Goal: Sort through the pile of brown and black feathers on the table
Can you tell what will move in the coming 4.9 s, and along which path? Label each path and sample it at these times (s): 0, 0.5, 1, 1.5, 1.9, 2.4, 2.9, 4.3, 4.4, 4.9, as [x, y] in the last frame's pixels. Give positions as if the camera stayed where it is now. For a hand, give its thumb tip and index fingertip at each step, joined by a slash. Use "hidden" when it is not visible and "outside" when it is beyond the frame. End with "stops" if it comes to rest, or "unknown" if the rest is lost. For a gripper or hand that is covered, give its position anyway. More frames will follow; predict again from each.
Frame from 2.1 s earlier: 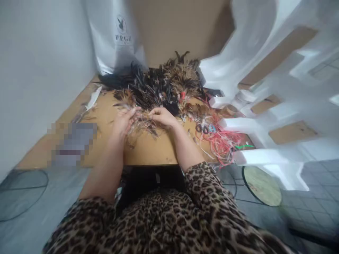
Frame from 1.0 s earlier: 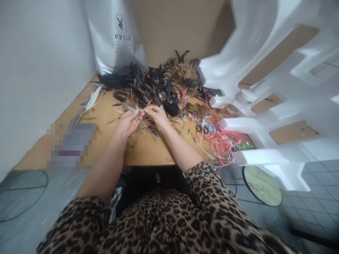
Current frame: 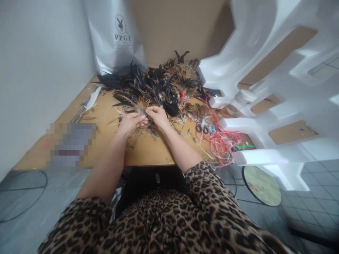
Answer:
bunch of brown feathers: [135, 105] [123, 101] [123, 102] [132, 108] [133, 108] [135, 108] [125, 101] [126, 101] [126, 101] [129, 104]
slender tan feather: hidden hidden [144, 116] [147, 105] [143, 107] [142, 109] hidden hidden hidden hidden
left hand: [146, 117]/[146, 118] [131, 107]/[131, 109] [132, 108]/[132, 109] [144, 118]/[146, 118] [144, 116]/[144, 115] [148, 119]/[147, 121] [133, 108]/[134, 112] [135, 109]/[136, 112] [136, 109]/[136, 112] [139, 113]/[139, 114]
right hand: [145, 110]/[145, 111] [148, 116]/[149, 118] [148, 117]/[148, 118] [147, 108]/[150, 110] [144, 109]/[146, 112] [145, 108]/[147, 111] [157, 112]/[157, 113] [153, 115]/[154, 116] [153, 116]/[153, 116] [154, 103]/[155, 105]

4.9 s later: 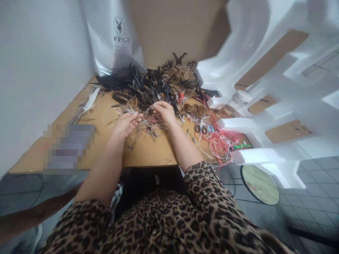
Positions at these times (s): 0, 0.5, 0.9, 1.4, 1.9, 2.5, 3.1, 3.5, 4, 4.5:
bunch of brown feathers: [128, 105] [127, 106] [127, 104] [131, 103] [129, 104] [133, 106] [135, 106] [135, 106] [125, 102] [125, 102]
dark brown feather: [148, 110] [141, 106] [142, 113] [141, 116] [144, 112] [142, 107] [142, 108] [141, 108] hidden hidden
left hand: [139, 113]/[138, 115] [138, 114]/[137, 114] [138, 112]/[138, 114] [141, 114]/[139, 119] [139, 112]/[139, 114] [143, 117]/[143, 117] [144, 118]/[144, 118] [145, 118]/[145, 118] [135, 110]/[135, 113] [135, 110]/[135, 112]
right hand: [153, 104]/[154, 105] [142, 116]/[140, 117] [144, 111]/[145, 115] [140, 119]/[143, 120] [144, 110]/[147, 113] [143, 114]/[144, 115] [144, 112]/[145, 114] [143, 113]/[144, 115] [157, 110]/[156, 111] [157, 115]/[155, 114]

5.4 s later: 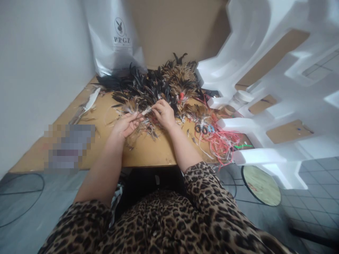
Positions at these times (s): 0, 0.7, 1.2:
pale brown feather: [147, 111] [145, 100] [141, 106]
right hand: [154, 109]/[151, 109] [150, 106]/[150, 109] [144, 111]/[146, 113]

